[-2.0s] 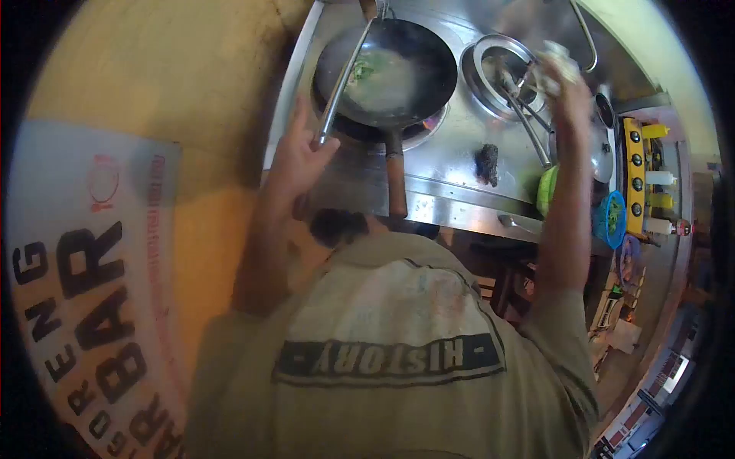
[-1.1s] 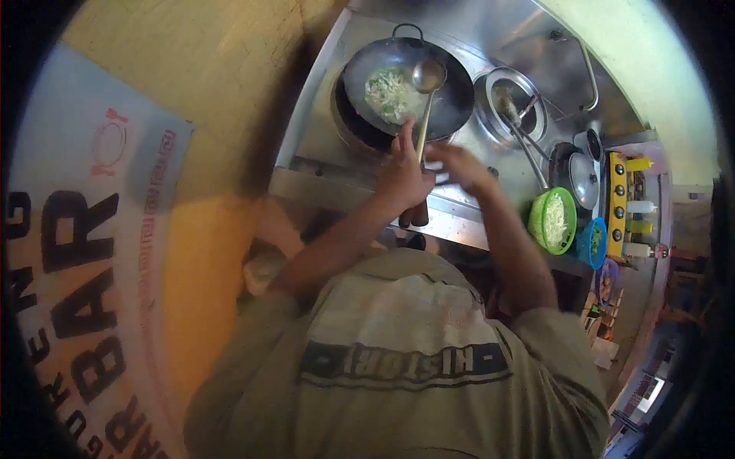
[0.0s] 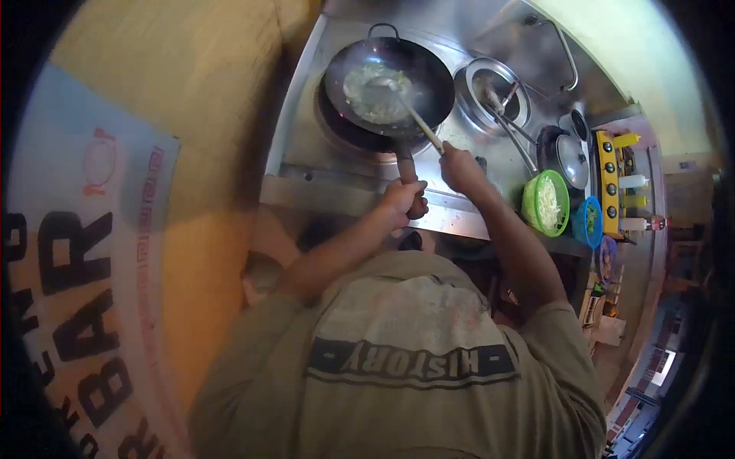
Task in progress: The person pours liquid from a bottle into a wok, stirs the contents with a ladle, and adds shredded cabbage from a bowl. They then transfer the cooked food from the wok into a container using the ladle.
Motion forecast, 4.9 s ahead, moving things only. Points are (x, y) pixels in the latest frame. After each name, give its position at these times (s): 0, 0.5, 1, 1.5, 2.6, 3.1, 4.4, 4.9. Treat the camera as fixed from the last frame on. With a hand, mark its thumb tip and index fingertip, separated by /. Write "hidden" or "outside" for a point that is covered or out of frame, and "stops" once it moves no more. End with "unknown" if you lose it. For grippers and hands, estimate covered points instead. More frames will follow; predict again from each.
long metal ladle: (413, 115) (430, 115) (444, 103) (618, 180) (587, 186) (583, 185) (491, 98) (426, 89)
metal pot lid with knob: (572, 161) (572, 161) (572, 161) (572, 161) (649, 113) outside (183, 226) (184, 252)
left hand: (426, 180)/(419, 178) (424, 182)/(419, 178) (413, 182)/(412, 178) (592, 177)/(591, 165) (687, 114)/(680, 98) outside (165, 232)/(152, 236) (168, 260)/(157, 259)
right hand: (444, 156)/(445, 151) (462, 162)/(464, 148) (469, 142)/(468, 132) (609, 238)/(605, 228) (595, 214)/(593, 202) (593, 204)/(589, 200) (543, 130)/(529, 122) (461, 128)/(450, 108)

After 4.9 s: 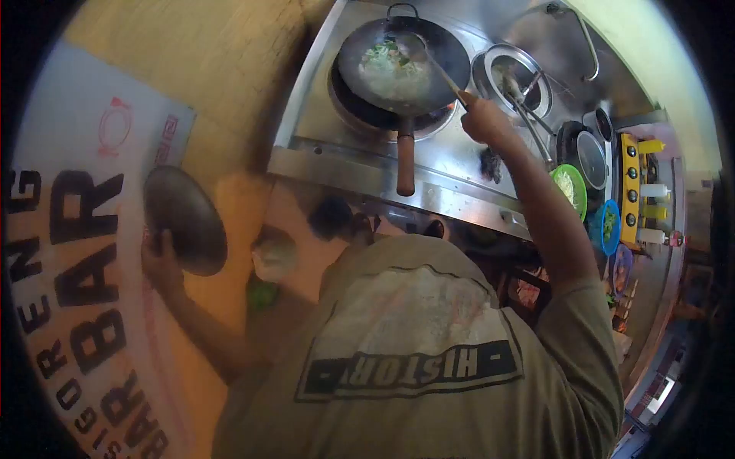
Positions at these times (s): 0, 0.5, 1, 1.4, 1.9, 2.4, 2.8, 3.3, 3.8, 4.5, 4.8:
long metal ladle: (438, 69) (446, 86) (427, 93) (411, 100) (411, 100) (427, 92) (460, 78) (455, 90) (452, 106) (478, 108) (445, 113)
metal pot lid with knob: (185, 220) (253, 112) (619, 164) (599, 169) (596, 164) (593, 157) (588, 149) stops
left hand: (166, 226)/(157, 225) (233, 112)/(211, 109) (626, 154)/(620, 139) (605, 163)/(600, 157) (595, 185)/(592, 168) (420, 158)/(420, 165) (434, 161)/(431, 163) stops
right hand: (472, 109)/(461, 89) (462, 128)/(460, 110) (579, 254)/(576, 239) (578, 327)/(572, 325) (584, 232)/(575, 225) (435, 136)/(434, 140) (491, 128)/(488, 112) (498, 143)/(492, 118) (501, 152)/(490, 128) (554, 152)/(523, 121) (503, 159)/(489, 132)

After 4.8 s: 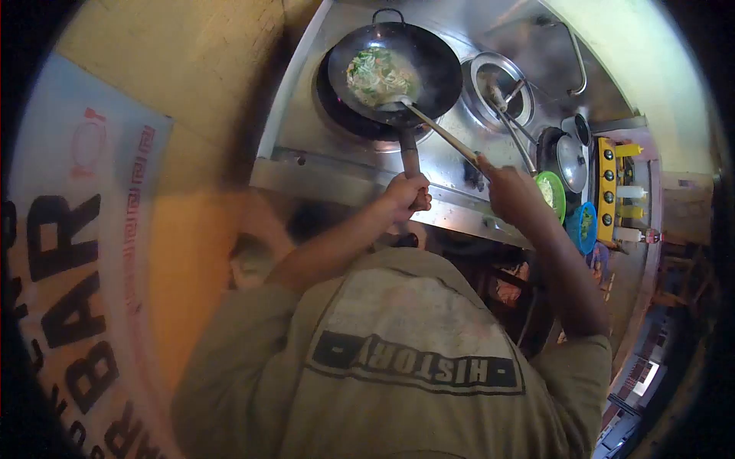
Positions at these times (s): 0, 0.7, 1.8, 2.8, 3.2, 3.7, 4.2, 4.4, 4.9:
long metal ladle: (439, 130) (436, 109) (447, 91) (425, 80) (430, 101) (412, 89) (474, 157) hidden hidden
left hand: (429, 179)/(423, 183) (429, 179)/(424, 183) (427, 181)/(423, 179) (427, 174)/(424, 178) (427, 174)/(424, 178) (419, 174)/(417, 178) (414, 220)/(420, 218) (430, 252)/(425, 242) (465, 275)/(463, 258)
right hand: (498, 179)/(485, 152) (482, 152)/(467, 126) (463, 143)/(465, 123) (459, 126)/(449, 101) (468, 140)/(450, 112) (423, 147)/(426, 117) (459, 194)/(463, 178) (521, 267)/(523, 252) (565, 384)/(558, 383)

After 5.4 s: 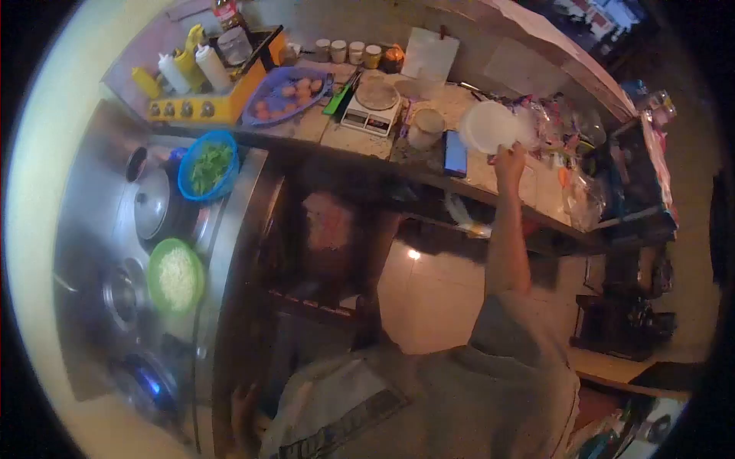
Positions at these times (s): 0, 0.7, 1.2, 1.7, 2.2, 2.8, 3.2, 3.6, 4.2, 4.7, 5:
long metal ladle: hidden (150, 445) (148, 423) (126, 409) (118, 412) (106, 410) (100, 392) (99, 387) (129, 402) (132, 420) (128, 424)
white plastic container: (488, 127) outside outside outside outside outside (137, 428) (129, 448) outside outside outside
left hand: (255, 384)/(250, 375) outside outside outside outside (170, 453)/(170, 449) (178, 402)/(179, 399) (175, 422)/(170, 419) outside outside outside
right hand: (497, 142)/(502, 138) outside (169, 419)/(152, 407) (143, 402)/(136, 393) (137, 410)/(138, 407) (119, 407)/(120, 400) (117, 381)/(117, 372) (115, 373)/(113, 363) (141, 394)/(137, 388) (142, 412)/(136, 406) (136, 417)/(129, 412)

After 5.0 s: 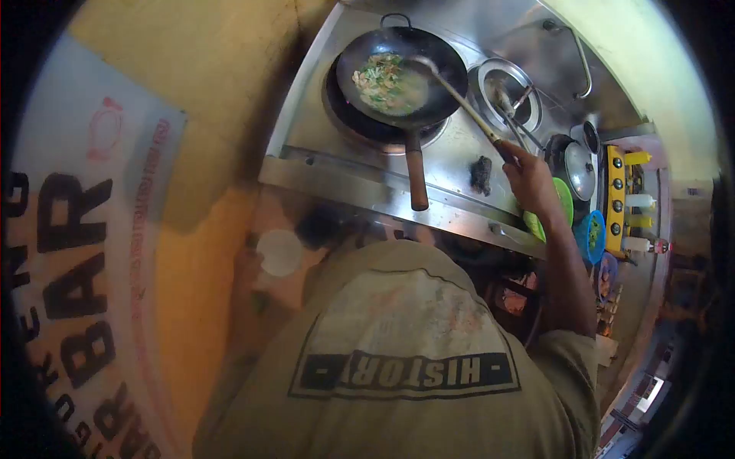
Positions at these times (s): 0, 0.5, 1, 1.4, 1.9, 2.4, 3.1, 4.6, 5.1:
long metal ladle: (459, 100) (454, 97) (461, 104) (456, 100) (446, 98) (429, 99) (470, 109) (448, 103) (433, 116)
white plastic container: (278, 252) (288, 251) (285, 259) (286, 230) (285, 219) (321, 216) (414, 193) (380, 182) (287, 120)
left hand: (260, 254)/(256, 251) (270, 247)/(263, 241) (270, 251)/(262, 243) (263, 233)/(258, 231) (262, 223)/(257, 217) (291, 200)/(289, 193) (411, 183)/(423, 163) (344, 193)/(361, 175) (266, 134)/(263, 127)
right hand: (507, 162)/(502, 138) (496, 149)/(487, 128) (514, 159)/(509, 141) (496, 154)/(490, 132) (477, 144)/(474, 122) (483, 145)/(466, 125) (516, 176)/(516, 157) (484, 143)/(482, 129) (475, 145)/(467, 147)

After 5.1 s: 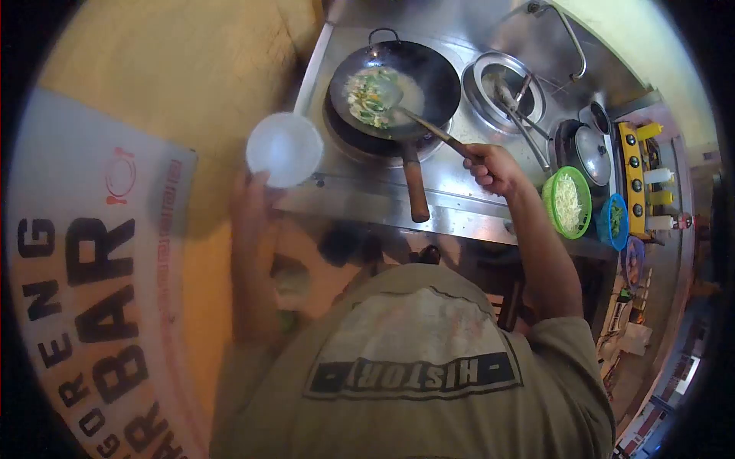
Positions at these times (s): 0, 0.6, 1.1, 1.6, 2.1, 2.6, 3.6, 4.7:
long metal ladle: (425, 125) (462, 60) (437, 82) (461, 93) (416, 128) (458, 74) (474, 85) (465, 79)
white plastic container: (284, 150) (350, 64) (379, 68) (330, 138) (292, 160) (337, 78) (363, 95) (340, 91)
left hand: (265, 167)/(263, 160) (343, 65)/(340, 71) (374, 66)/(368, 68) (300, 156)/(302, 153) (274, 184)/(275, 183) (329, 87)/(326, 88) (343, 113)/(346, 113) (330, 100)/(327, 101)
right hand: (472, 147)/(464, 150) (558, 114)/(537, 108) (510, 166)/(504, 136) (501, 145)/(498, 127) (466, 152)/(458, 154) (537, 122)/(524, 121) (521, 131)/(513, 112) (550, 120)/(537, 120)

